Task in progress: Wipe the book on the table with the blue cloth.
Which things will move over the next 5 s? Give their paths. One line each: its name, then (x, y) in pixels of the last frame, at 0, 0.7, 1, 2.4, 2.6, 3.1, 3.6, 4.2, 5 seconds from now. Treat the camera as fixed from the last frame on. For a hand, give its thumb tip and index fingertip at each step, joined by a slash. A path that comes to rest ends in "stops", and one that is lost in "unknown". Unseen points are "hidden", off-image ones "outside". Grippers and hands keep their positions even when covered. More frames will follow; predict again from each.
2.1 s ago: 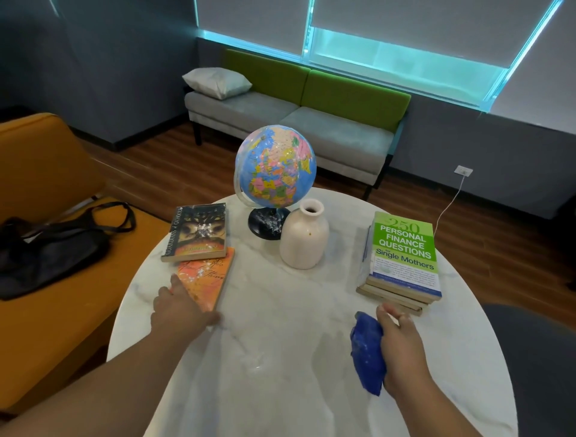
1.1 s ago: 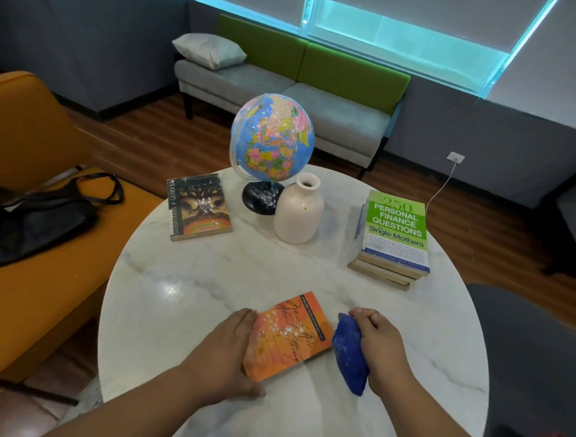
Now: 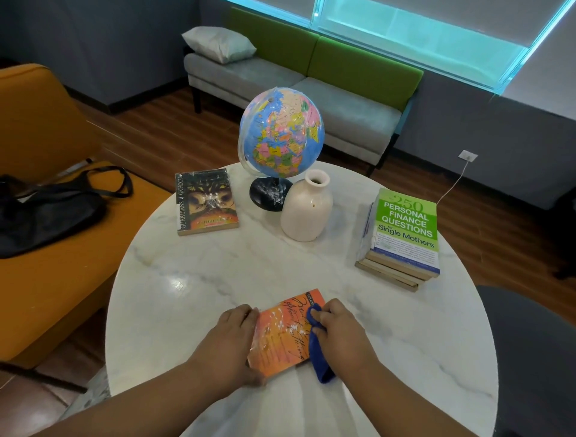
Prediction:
blue cloth: (318, 347) (308, 351) (310, 349) (318, 356) (300, 381) (316, 378) (312, 348) (301, 334) (299, 339)
right hand: (317, 323)/(317, 318) (305, 330)/(300, 317) (310, 326)/(298, 316) (304, 337)/(303, 333) (295, 363)/(272, 350) (299, 356)/(298, 357) (304, 316)/(310, 321) (296, 301)/(292, 299) (292, 324)/(281, 301)

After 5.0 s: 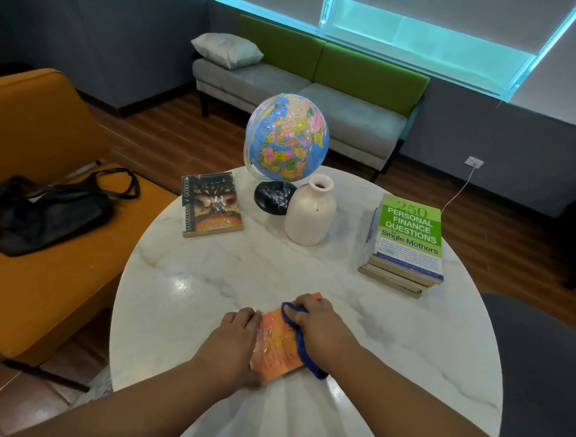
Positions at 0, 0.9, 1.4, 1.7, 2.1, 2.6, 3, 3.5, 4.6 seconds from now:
orange paperback book: (281, 341) (293, 327) (293, 334) (292, 337) (294, 336) (294, 323) stops
blue cloth: (301, 343) (295, 377) (308, 382) (325, 371) (350, 382) (335, 378) (326, 380) (319, 383) (305, 397)
left hand: (273, 376)/(264, 300) (273, 376)/(264, 301) (272, 377)/(264, 300) (273, 377)/(264, 301) (273, 380)/(263, 302) (263, 353)/(264, 354) (288, 354)/(274, 290) (289, 357)/(277, 292) (280, 351)/(279, 295)
right hand: (294, 328)/(283, 304) (285, 355)/(273, 335) (295, 371)/(280, 348) (309, 353)/(307, 342) (352, 354)/(336, 347) (347, 351)/(329, 341) (322, 349)/(314, 340) (311, 345)/(315, 352) (305, 364)/(297, 359)

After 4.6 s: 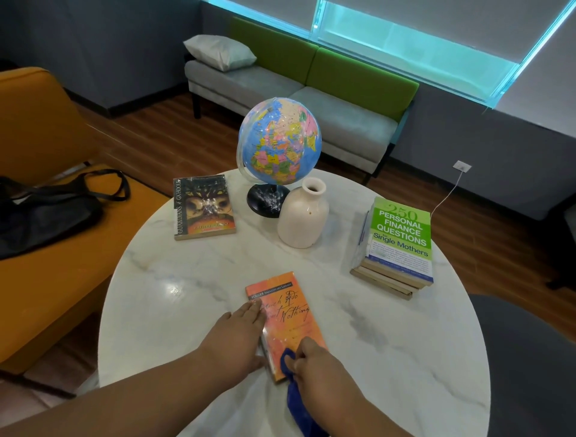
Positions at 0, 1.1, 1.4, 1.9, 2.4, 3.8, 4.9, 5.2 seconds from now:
orange paperback book: (285, 324) (285, 317) (282, 323) (282, 321) (282, 322) (279, 288) (273, 322) (277, 318)
blue cloth: (298, 400) (284, 381) (307, 368) (304, 375) (310, 367) (283, 341) (280, 318) (287, 310)
left hand: (273, 354)/(271, 298) (266, 350)/(272, 300) (263, 347)/(271, 299) (262, 347)/(272, 300) (262, 345)/(272, 299) (241, 313)/(262, 283) (235, 318)/(260, 283) (236, 317)/(261, 283)
right hand: (297, 367)/(290, 362) (285, 355)/(275, 345) (301, 329)/(305, 337) (294, 340)/(295, 341) (292, 345)/(295, 340) (269, 315)/(259, 306) (272, 292)/(263, 285) (270, 289)/(278, 289)

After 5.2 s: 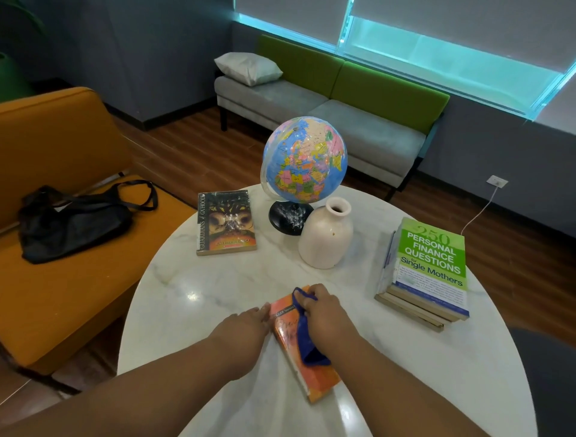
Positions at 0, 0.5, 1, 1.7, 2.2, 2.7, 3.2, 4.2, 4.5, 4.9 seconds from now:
orange paperback book: (295, 344) (305, 337) (312, 340) (321, 340) (314, 358) (302, 363) (306, 359) (322, 326) (343, 309) (380, 292)
blue cloth: (306, 335) (330, 383) (344, 417) (373, 404) (378, 388) (321, 406) (302, 396) (373, 418) (381, 391) (397, 395)
left hand: (253, 340)/(280, 306) (260, 334)/(281, 305) (282, 327)/(277, 319) (298, 308)/(296, 303) (265, 348)/(290, 334) (267, 369)/(269, 347) (267, 365)/(268, 348) (288, 306)/(286, 305) (319, 274)/(319, 291) (346, 323)/(344, 298)
right hand: (289, 312)/(298, 312) (308, 363)/(316, 355) (325, 381)/(334, 386) (386, 377)/(373, 369) (389, 357)/(374, 335) (297, 366)/(305, 366) (280, 370)/(280, 358) (334, 382)/(354, 324) (371, 338)/(372, 325) (398, 321)/(386, 317)

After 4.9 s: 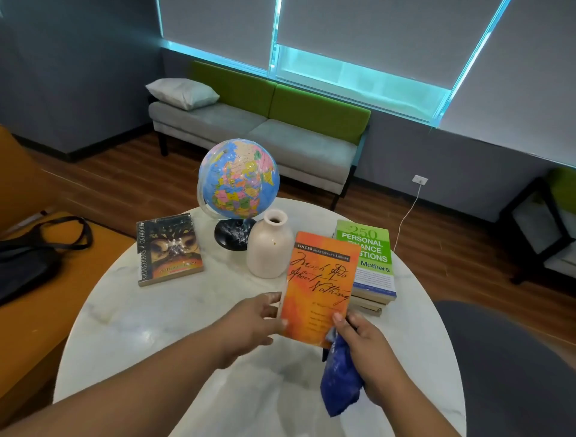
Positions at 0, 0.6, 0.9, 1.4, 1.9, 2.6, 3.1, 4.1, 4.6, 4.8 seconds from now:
orange paperback book: (319, 288) (367, 255) (371, 257) (361, 254) stops
dark Guardians of Ga'Hoole book: (169, 249) (169, 249) (169, 249) (169, 249) (169, 249) (170, 246) (172, 249) (249, 392) (251, 390) (255, 389)
blue cloth: (340, 377) (378, 321) (387, 319) (381, 315) (344, 319) (330, 352) (326, 359) (324, 385) (301, 393) (295, 399)
left hand: (290, 322)/(288, 300) (275, 327)/(275, 318) (229, 340)/(230, 334) (213, 347)/(215, 341) (177, 303)/(177, 295) (169, 275)/(146, 284) (159, 277)/(151, 285) (201, 377)/(208, 358) outside/(205, 351) outside/(206, 351)
right hand: (334, 311)/(324, 310) (381, 279)/(375, 270) (387, 278)/(387, 274) (380, 274)/(381, 278) (343, 274)/(351, 261) (323, 308)/(324, 306) (316, 313)/(317, 304) (314, 334)/(323, 336) (295, 376)/(288, 358) (281, 399)/(271, 387)

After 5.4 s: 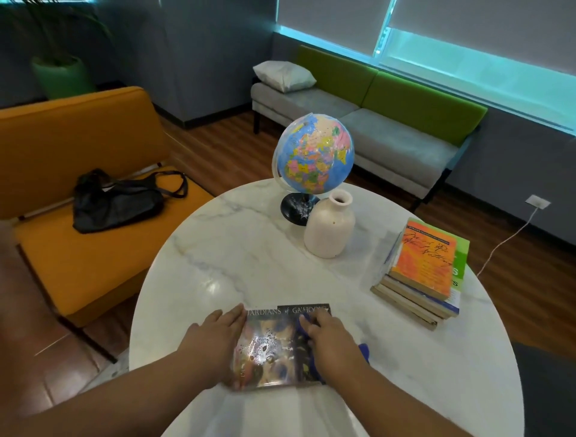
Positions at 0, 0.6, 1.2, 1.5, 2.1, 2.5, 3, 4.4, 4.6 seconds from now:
dark Guardians of Ga'Hoole book: (283, 347) (279, 345) (279, 345) (281, 342) (280, 346) (280, 346) (277, 346) (270, 346) (269, 349)
blue cloth: (315, 351) (317, 349) (317, 370) (298, 391) (301, 387) (296, 381) (306, 374) (344, 325) (301, 314)
right hand: (305, 335)/(308, 333) (310, 327)/(312, 332) (308, 338)/(316, 346) (283, 360)/(287, 362) (297, 357)/(284, 341) (289, 354)/(284, 349) (290, 340)/(301, 349) (291, 335)/(268, 307) (278, 343)/(254, 325)

